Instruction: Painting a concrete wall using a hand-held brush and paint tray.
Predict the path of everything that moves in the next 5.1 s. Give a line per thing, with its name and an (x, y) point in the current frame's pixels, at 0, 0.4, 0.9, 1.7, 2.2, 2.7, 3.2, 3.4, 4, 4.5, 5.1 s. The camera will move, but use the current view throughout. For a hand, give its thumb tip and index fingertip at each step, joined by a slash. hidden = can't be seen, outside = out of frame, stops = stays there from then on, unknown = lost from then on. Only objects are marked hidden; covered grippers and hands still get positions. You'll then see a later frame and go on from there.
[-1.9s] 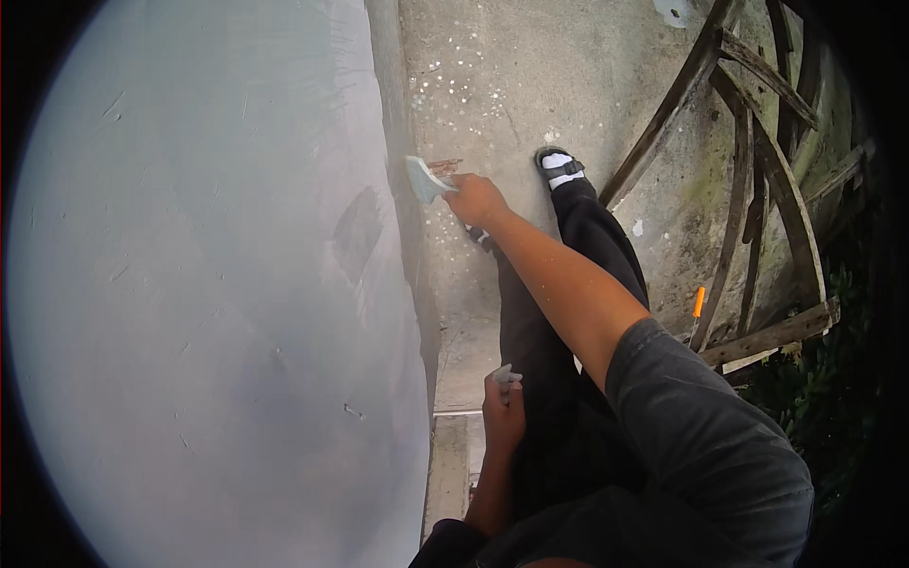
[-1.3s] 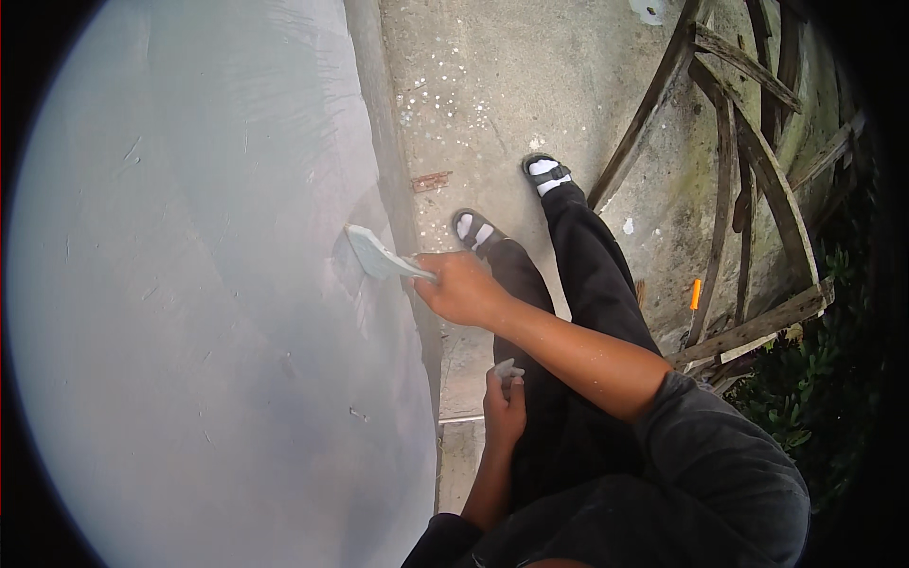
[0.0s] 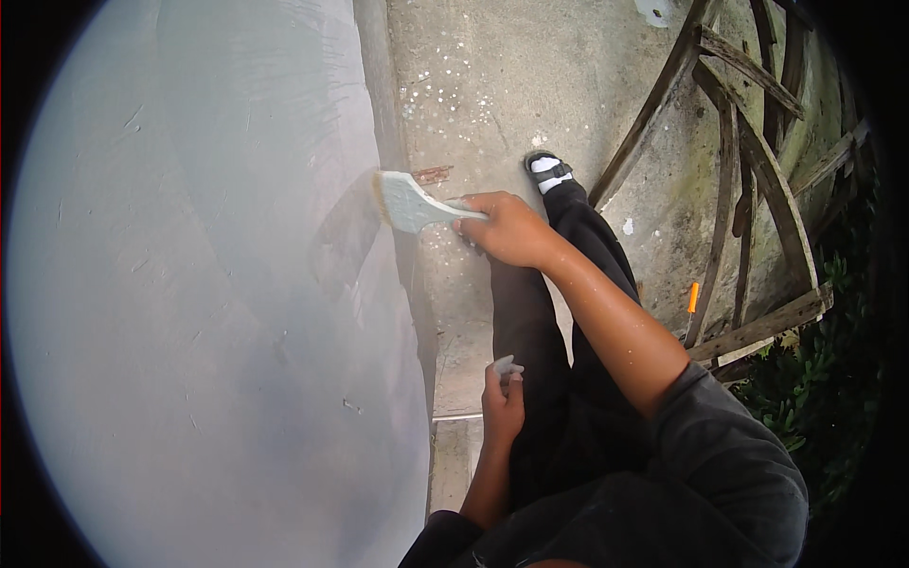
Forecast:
wide pale-blue paintbrush: (413, 206) (391, 159) (386, 226) (345, 196) (382, 114) (407, 159) hidden hidden hidden hidden hidden
small crumpled grey scrap: (506, 366) (505, 365) (523, 360) (530, 354) (504, 365) (533, 360) (701, 315) (779, 260) outside hidden hidden
left hand: (515, 375)/(511, 361) (514, 373)/(507, 359) (532, 367)/(527, 355) (538, 362)/(534, 350) (512, 370)/(509, 357) (543, 371)/(538, 356) (707, 337)/(689, 314) (784, 292)/(764, 258) outside unknown
right hand: (462, 226)/(456, 219) (421, 174)/(417, 165) (449, 244)/(440, 238) (416, 207)/(403, 192) (412, 129)/(414, 125) (515, 201)/(499, 206) (865, 268)/(862, 261) unknown

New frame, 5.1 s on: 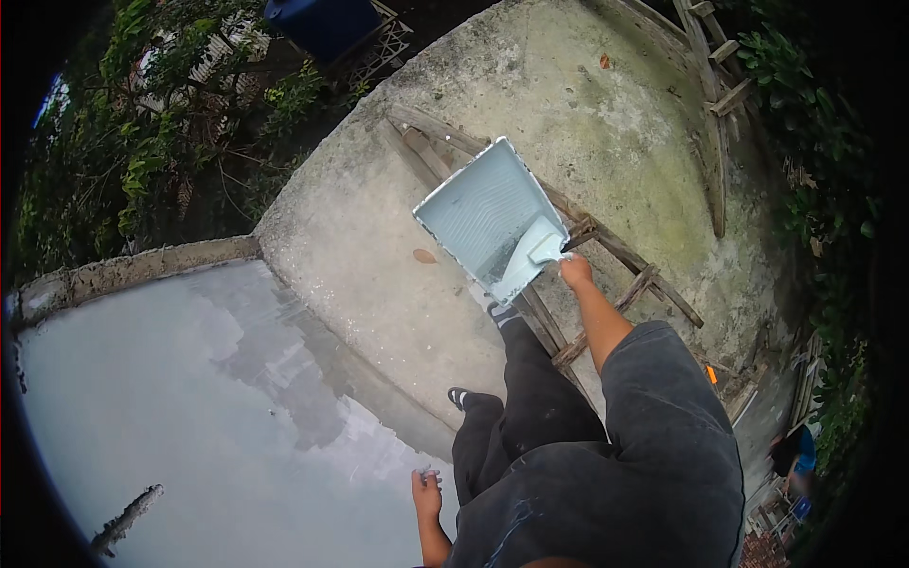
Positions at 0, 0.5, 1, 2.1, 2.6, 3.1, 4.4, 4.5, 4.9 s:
wide pale-blue paintbrush: (547, 250) (546, 252) (528, 221) (238, 348) (241, 342) (227, 364) (219, 358) (227, 342) (272, 335)
small crumpled grey scrap: (429, 474) (427, 472) (422, 477) hidden hidden (398, 475) (329, 411) (332, 410) (347, 415)
left hand: (430, 474)/(429, 470) (428, 474)/(425, 468) (427, 477)/(423, 474) (424, 475)/(428, 481) (390, 471)/(395, 469) (407, 467)/(396, 464) (328, 409)/(332, 406) (332, 411)/(336, 408) (347, 414)/(352, 411)
right hand: (561, 261)/(562, 260) (559, 265)/(563, 260) (545, 249)/(542, 250) (242, 347)/(246, 336) (244, 338)/(249, 327) (232, 354)/(235, 347) (228, 348)/(230, 343) (235, 333)/(238, 330) (277, 330)/(278, 325)

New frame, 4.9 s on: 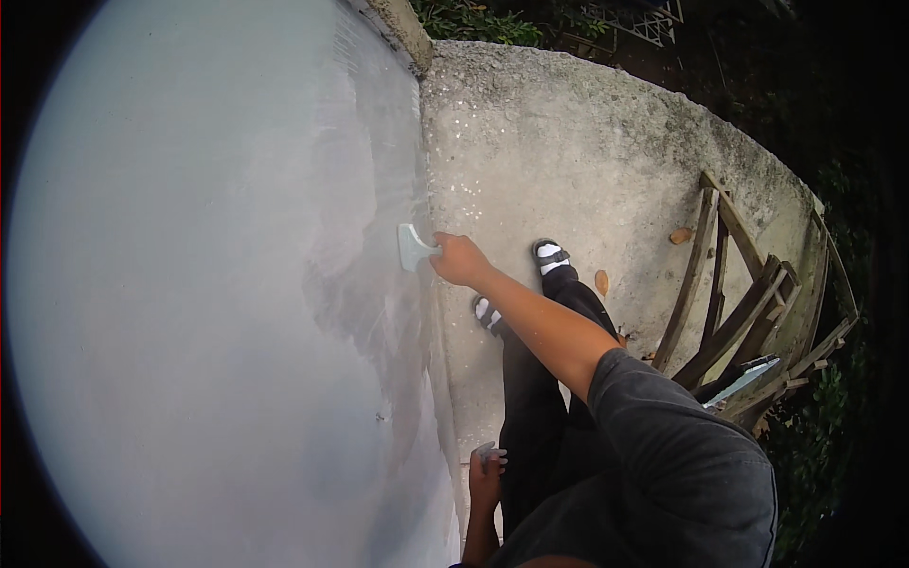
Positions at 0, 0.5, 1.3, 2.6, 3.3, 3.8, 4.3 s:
wide pale-blue paintbrush: (413, 248) (395, 302) (364, 274) (691, 408) (692, 400) (711, 397) (794, 359)
small crumpled grey scrap: (489, 453) (490, 446) (486, 449) (552, 435) (568, 449) (597, 416) (472, 396)
left hand: (494, 456)/(494, 448) (493, 449)/(494, 439) (491, 453)/(491, 442) (555, 445)/(551, 430) (573, 456)/(566, 441) (601, 425)/(597, 409) (485, 403)/(473, 391)
right hand: (437, 255)/(437, 243) (455, 312)/(450, 301) (416, 293)/(417, 274) (689, 421)/(685, 418) (687, 413)/(684, 410) (703, 413)/(699, 410) (774, 391)/(772, 390)

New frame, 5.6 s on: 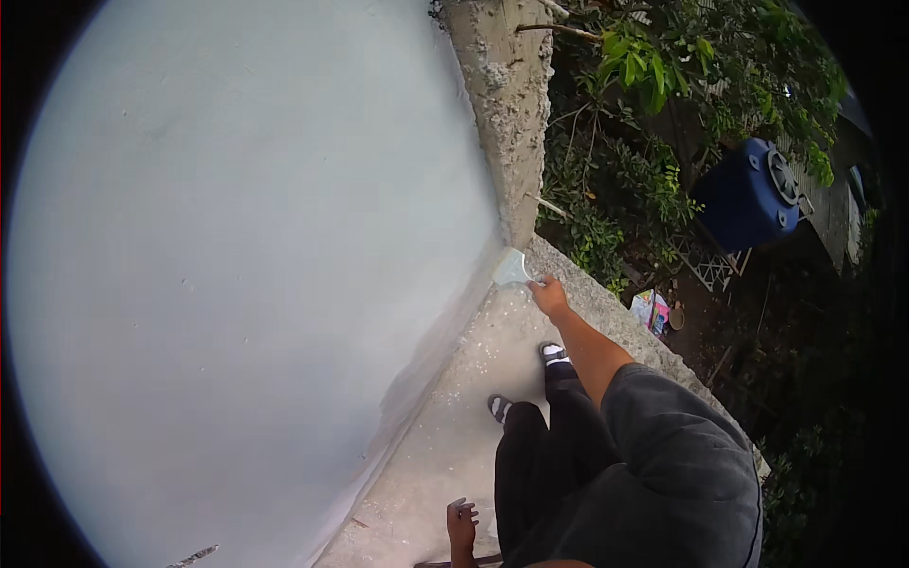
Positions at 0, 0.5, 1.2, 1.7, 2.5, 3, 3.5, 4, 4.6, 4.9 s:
wide pale-blue paintbrush: (513, 270) (505, 250) (519, 290) (496, 254) (488, 281) (498, 293) (500, 271) (506, 300) (490, 278) (484, 271)
small crumpled grey scrap: (462, 506) (466, 485) hidden hidden hidden hidden hidden hidden hidden hidden
left hand: (466, 507)/(464, 501) (471, 486)/(471, 480) (544, 315)/(550, 315) (518, 272)/(522, 270) (512, 298)/(519, 299) (516, 302)/(522, 304) (509, 280)/(518, 280) (517, 314)/(523, 315) (508, 296)/(519, 297) (505, 291)/(513, 291)
right hand: (529, 288)/(539, 286) (530, 273)/(530, 276) (563, 311)/(561, 311) (530, 207)/(540, 202) (528, 206)/(541, 210) (533, 201)/(548, 205) stops

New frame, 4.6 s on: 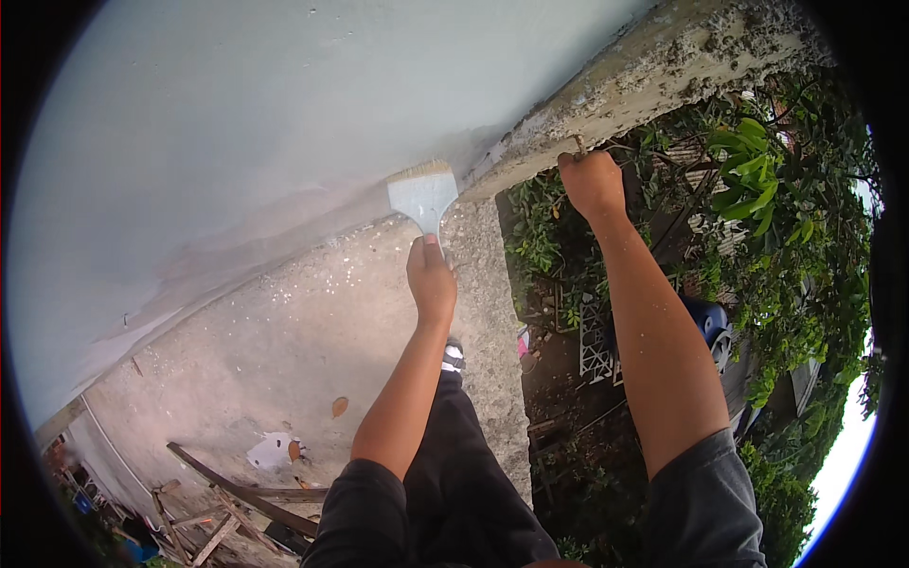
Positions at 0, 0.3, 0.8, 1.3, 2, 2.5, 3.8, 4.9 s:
wide pale-blue paintbrush: (425, 197) (426, 183) (348, 224) (323, 222) (232, 380) (252, 552) (305, 536) (218, 506)
small crumpled grey scrap: hidden hidden hidden hidden hidden (478, 427) (403, 518) hidden
left hand: (429, 238)/(440, 250) (430, 229)/(439, 236) (358, 255)/(369, 266) (334, 262)/(351, 264) (252, 434)/(271, 438) (276, 567)/(282, 562) (320, 542)/(319, 543) (259, 544)/(240, 534)
right hand: (568, 158)/(577, 178) (569, 157)/(578, 176) (567, 156)/(573, 178) (570, 157)/(581, 182) (580, 150)/(586, 165) (459, 422)/(469, 414) (396, 520)/(407, 515) (284, 548)/(283, 534)

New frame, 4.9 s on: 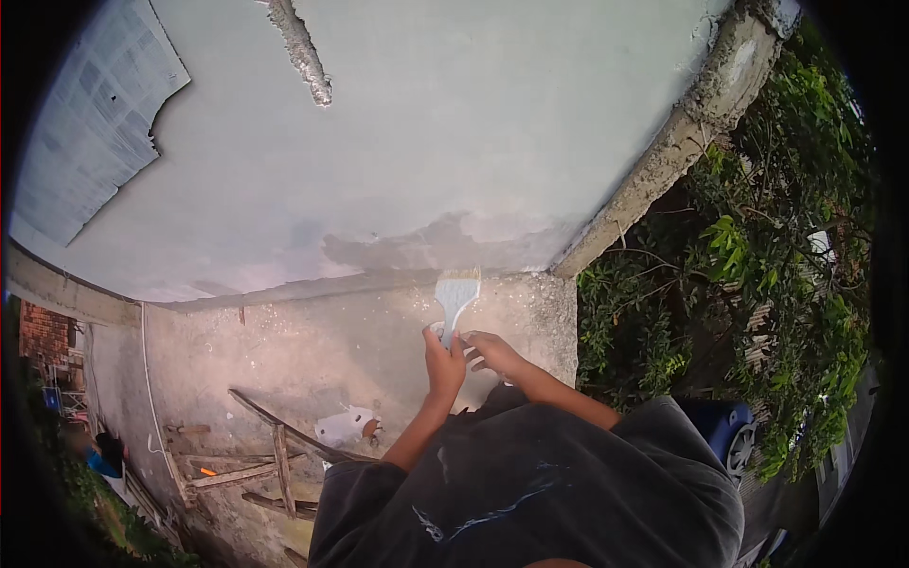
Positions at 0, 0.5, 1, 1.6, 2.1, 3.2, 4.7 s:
wide pale-blue paintbrush: (456, 295) (508, 262) (515, 260) (469, 243) (476, 242) (486, 241) (512, 236)
small crumpled grey scrap: hidden (495, 303) (367, 330) hidden hidden hidden hidden
left hand: (452, 336)/(439, 330) (506, 310)/(490, 301) (379, 333)/(369, 322) (306, 376)/(300, 371) (331, 393)/(321, 387) (350, 415)/(339, 414) (348, 401)/(337, 394)
right hand: (468, 340)/(459, 346) (506, 294)/(499, 297) (521, 285)/(518, 289) (470, 262)/(478, 269) (481, 256)/(485, 265) (496, 258)/(499, 265) (516, 258)/(517, 267)

